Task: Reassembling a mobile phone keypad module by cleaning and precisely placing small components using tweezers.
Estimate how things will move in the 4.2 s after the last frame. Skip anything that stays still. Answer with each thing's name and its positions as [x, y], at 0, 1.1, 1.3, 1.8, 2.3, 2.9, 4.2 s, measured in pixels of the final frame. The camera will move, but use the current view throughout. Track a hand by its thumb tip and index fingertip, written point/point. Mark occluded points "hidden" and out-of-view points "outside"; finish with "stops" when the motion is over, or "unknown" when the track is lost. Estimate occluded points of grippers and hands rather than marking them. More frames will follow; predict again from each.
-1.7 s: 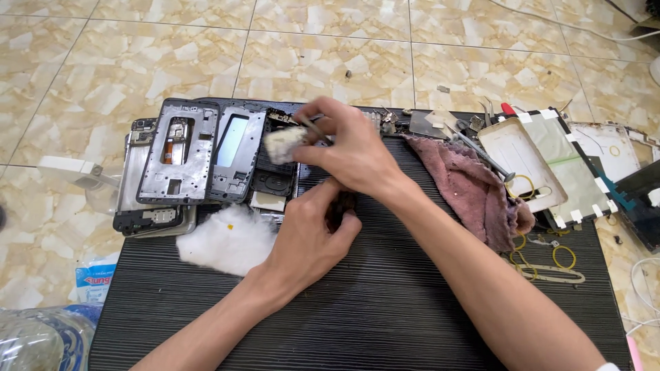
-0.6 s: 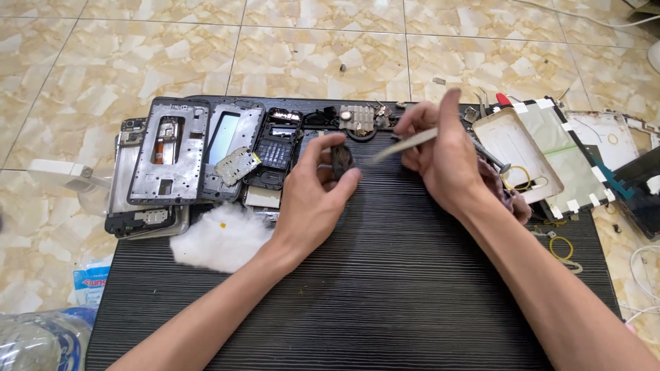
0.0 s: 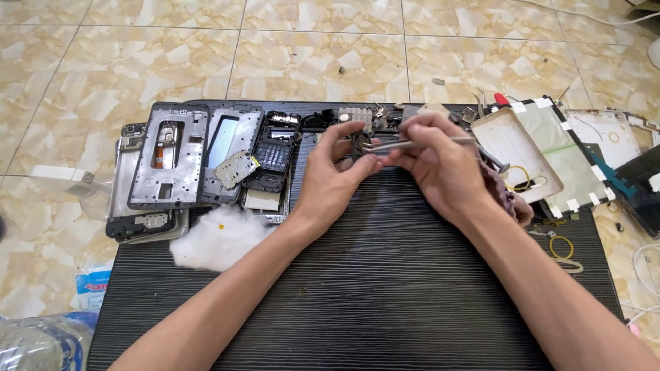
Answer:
left hand: [373, 157]/[361, 122] [366, 152]/[353, 120] [366, 153]/[355, 121] [369, 153]/[358, 122] [369, 153]/[357, 122] [365, 150]/[358, 117] [365, 151]/[351, 113]
right hand: [413, 124]/[407, 124] [385, 145]/[387, 136] [382, 147]/[387, 135] [388, 143]/[394, 134] [384, 146]/[391, 136] [387, 148]/[393, 138] [378, 145]/[385, 136]

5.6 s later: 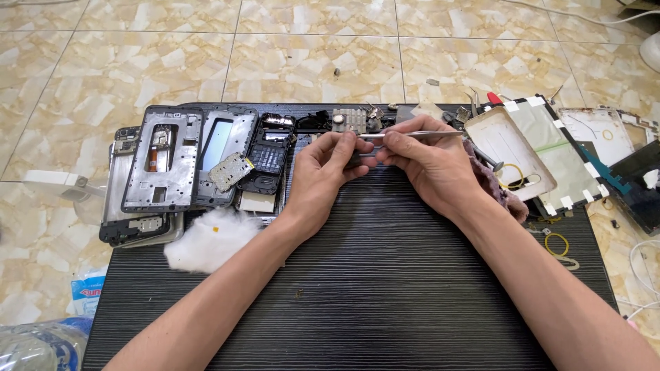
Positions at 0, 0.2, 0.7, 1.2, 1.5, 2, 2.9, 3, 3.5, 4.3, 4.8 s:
curved metal tweezers: [410, 134] [409, 137] [415, 140] [417, 144] [417, 141] [425, 137] [414, 137] [414, 136] [415, 138] [414, 140] [411, 143]
small black plastic phone part: [357, 157] [355, 157] [362, 149] [367, 144] [365, 137] [346, 141] [350, 146] stops
left hand: [350, 131]/[365, 144] [352, 133]/[364, 146] [354, 135]/[361, 144] [330, 115]/[340, 126] [343, 113]/[344, 124] [342, 145]/[345, 141] [366, 160]/[355, 121] [367, 161]/[357, 123] [361, 156]/[349, 122] [367, 157]/[360, 122] [358, 154]/[359, 120]
right hand: [386, 136]/[391, 132] [385, 139]/[389, 133] [408, 112]/[391, 146] [413, 115]/[381, 133] [417, 110]/[381, 127] [445, 97]/[385, 124] [389, 139]/[386, 128] [388, 139]/[387, 129] [382, 138]/[385, 128] [378, 143]/[385, 134] [374, 149]/[384, 135]

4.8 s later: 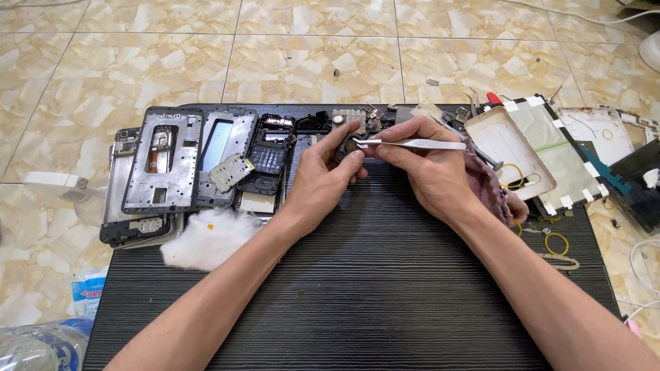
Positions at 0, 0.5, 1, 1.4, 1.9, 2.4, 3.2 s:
left hand: [357, 154]/[359, 121] [358, 148]/[360, 120] [354, 146]/[358, 119] [354, 150]/[357, 117] [362, 155]/[352, 114] [370, 157]/[354, 124] [371, 158]/[360, 124]

